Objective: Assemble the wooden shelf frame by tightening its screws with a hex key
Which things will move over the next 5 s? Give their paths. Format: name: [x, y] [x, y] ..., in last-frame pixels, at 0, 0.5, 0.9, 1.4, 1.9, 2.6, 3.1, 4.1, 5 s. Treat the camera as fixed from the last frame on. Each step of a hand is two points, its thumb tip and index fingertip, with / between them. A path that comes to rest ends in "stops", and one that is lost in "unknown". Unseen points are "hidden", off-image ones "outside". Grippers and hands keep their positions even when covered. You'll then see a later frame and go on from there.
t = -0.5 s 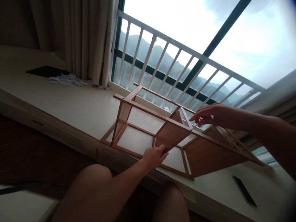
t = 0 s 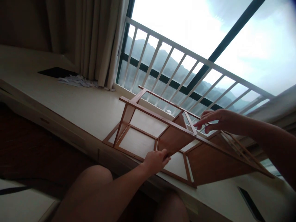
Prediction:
right hand: [204, 131]/[195, 127] [203, 129]/[196, 128] [203, 130]/[204, 133] [197, 126]/[212, 137] [196, 126]/[211, 136] [200, 129]/[216, 135] [198, 128]/[219, 137] [196, 126]/[214, 138] [206, 131]/[212, 135]

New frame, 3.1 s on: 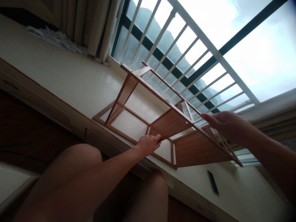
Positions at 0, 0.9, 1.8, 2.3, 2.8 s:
right hand: [200, 117]/[218, 129] [201, 115]/[213, 129] [208, 121]/[211, 126] [205, 119]/[209, 125] [206, 119]/[207, 124]

